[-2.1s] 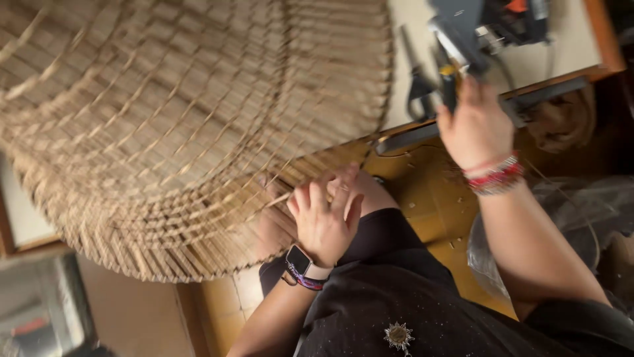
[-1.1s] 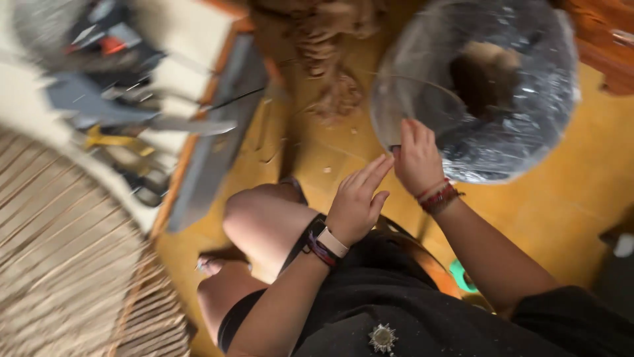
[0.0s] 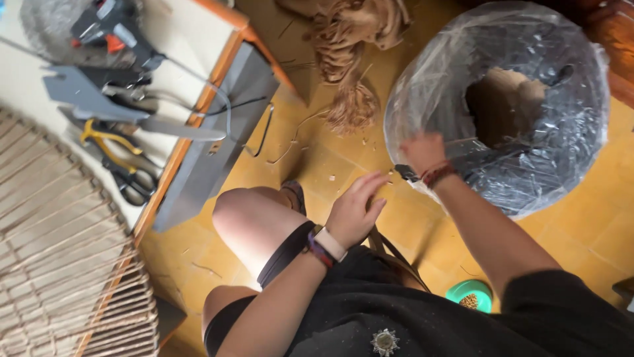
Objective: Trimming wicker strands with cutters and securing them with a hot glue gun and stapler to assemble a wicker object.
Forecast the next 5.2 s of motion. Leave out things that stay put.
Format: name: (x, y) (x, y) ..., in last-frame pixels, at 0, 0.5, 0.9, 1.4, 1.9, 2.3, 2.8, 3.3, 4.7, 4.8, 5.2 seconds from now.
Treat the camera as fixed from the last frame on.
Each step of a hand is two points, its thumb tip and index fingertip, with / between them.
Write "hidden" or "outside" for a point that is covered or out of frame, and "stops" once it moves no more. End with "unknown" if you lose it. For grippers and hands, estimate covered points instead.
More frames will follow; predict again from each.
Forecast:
wicker strand: (398, 169) (422, 176) (381, 186) (384, 188) (385, 175) (380, 188) (389, 184) (399, 175) (416, 159) (286, 188) (335, 163)
left hand: (384, 202)/(390, 178) (286, 191)/(293, 186) (302, 205)/(306, 204) (293, 200)/(294, 203) (276, 195)/(275, 200) (317, 199)/(330, 184) (302, 195)/(310, 194) (298, 194)/(306, 185) (279, 209)/(294, 205) (330, 204)/(332, 177) (267, 222)/(281, 205)
right hand: (403, 149)/(406, 151) (445, 182)/(453, 182) (418, 197)/(425, 191) (438, 196)/(458, 196) (456, 185)/(470, 183) (427, 199)/(439, 195) (447, 194)/(464, 194) (455, 192)/(467, 191) (482, 182)/(501, 192) (407, 211)/(427, 201) (392, 188)/(419, 191)

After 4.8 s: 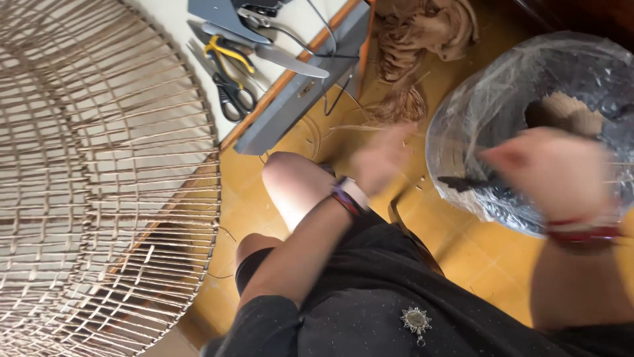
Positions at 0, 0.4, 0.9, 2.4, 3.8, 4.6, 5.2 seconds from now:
black-handled scissors: (227, 89) (227, 89) (227, 89) (452, 168) (306, 126) (223, 122) (223, 122)
yellow and black pliers: (224, 52) (224, 52) (224, 52) (224, 52) (224, 52) (220, 60) (210, 129)
wicker strand: (371, 128) (417, 117) (317, 163) (419, 150) (283, 158) (191, 178) (186, 292)
left hand: (407, 148)/(413, 127) (333, 164)/(347, 154) (312, 162)/(312, 168) (395, 162)/(402, 159) (281, 180)/(286, 180) (203, 196)/(204, 185) (189, 307)/(199, 293)
right hand: (484, 156)/(501, 154) (487, 122)/(509, 129) (265, 132)/(254, 113) (437, 191)/(439, 173) (323, 148)/(316, 113) (237, 85)/(226, 49) (227, 140)/(222, 143)

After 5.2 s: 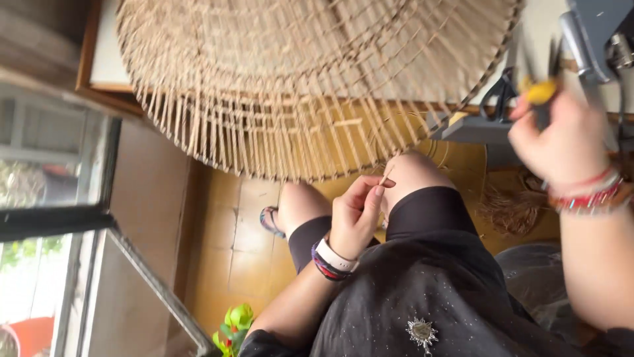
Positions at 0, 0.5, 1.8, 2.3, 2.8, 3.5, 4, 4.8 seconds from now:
yellow and black pliers: (541, 89) (394, 223) (418, 201) (504, 144) (539, 58) (535, 62) stops
hot glue gun: outside outside outside outside outside outside outside (551, 180)
wicker strand: (386, 176) (335, 229) (378, 196) (454, 145) (517, 117) (532, 114) (548, 129) (469, 151)
left hand: (380, 188)/(391, 186) (329, 240)/(342, 232) (381, 204)/(385, 205) (448, 150)/(459, 149) (510, 121)/(522, 123) (530, 115)/(529, 126) (545, 132)/(550, 141) (465, 163)/(467, 165)
right hand: (530, 109)/(522, 106) (419, 243)/(396, 210) (430, 213)/(424, 190) (487, 166)/(483, 159) (534, 71)/(565, 62) outside outside (545, 201)/(540, 194)

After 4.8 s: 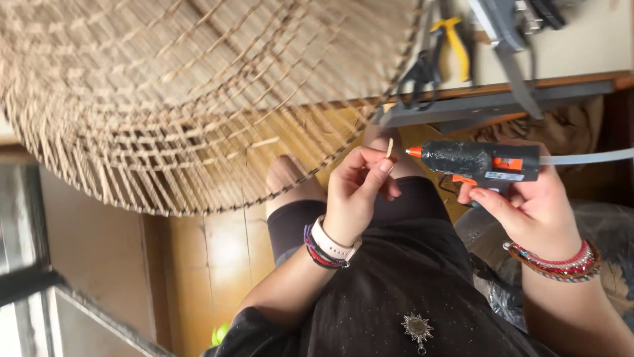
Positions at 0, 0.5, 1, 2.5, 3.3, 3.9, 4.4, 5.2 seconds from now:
hot glue gun: (477, 164) (453, 163) (452, 163) (394, 150) (458, 149) (445, 155) stops
wicker strand: (389, 150) (375, 151) (380, 151) (349, 172) (350, 145) (370, 146) stops
left hand: (388, 163)/(390, 164) (370, 167)/(375, 175) (376, 166)/(381, 173) (441, 159)/(462, 146) (351, 158)/(369, 153) (367, 164)/(367, 162) stops
right hand: (472, 189)/(467, 182) (447, 178)/(441, 179) (442, 176)/(453, 190) (425, 171)/(442, 134) (456, 172)/(459, 147) (446, 170)/(454, 154) (441, 169)/(441, 166) (439, 167)/(439, 169)

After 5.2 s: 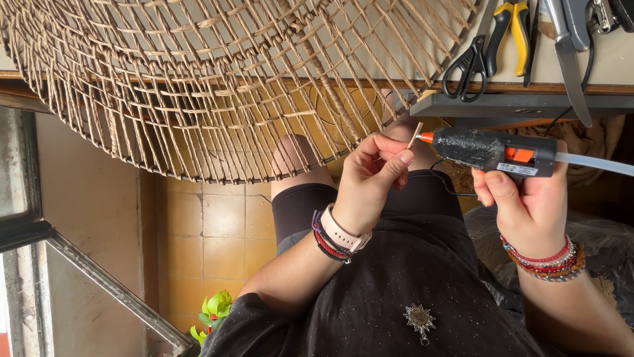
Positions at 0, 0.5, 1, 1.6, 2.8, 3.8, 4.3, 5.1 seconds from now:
hot glue gun: (494, 153) (502, 149) (503, 148) outside hidden hidden hidden hidden
wicker strand: (414, 137) (417, 139) (418, 139) (464, 99) (347, 135) (319, 100) stops
left hand: (409, 155)/(406, 153) (412, 156)/(408, 155) (412, 157)/(410, 156) (456, 118)/(453, 117) (344, 147)/(350, 139) (300, 107)/(275, 86) (295, 104)/(286, 90) (296, 104)/(291, 94)
right hand: (488, 168)/(484, 169) (497, 166)/(493, 161) (498, 164)/(499, 160) outside (363, 156)/(349, 152) (346, 87)/(346, 89) (336, 87)/(341, 89) (336, 87)/(338, 91)

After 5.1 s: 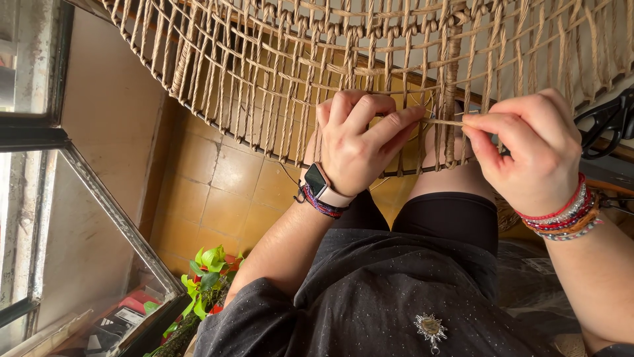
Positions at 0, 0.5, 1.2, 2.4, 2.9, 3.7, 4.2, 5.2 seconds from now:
wicker strand: (444, 122) (443, 124) (440, 131) (442, 127) (441, 129) (417, 137) (398, 134) (393, 142)
left hand: (419, 118)/(420, 106) (416, 123)/(410, 106) (422, 123)/(411, 112) (421, 121)/(419, 114) (421, 121)/(418, 116) (409, 132)/(406, 129) (371, 146)/(374, 123) (392, 142)/(399, 141)
right hand: (471, 113)/(473, 118) (463, 119)/(468, 123) (463, 130)/(465, 136) (460, 122)/(466, 128) (459, 132)/(465, 127) (428, 144)/(424, 147) (410, 151)/(407, 155) (630, 130)/outside

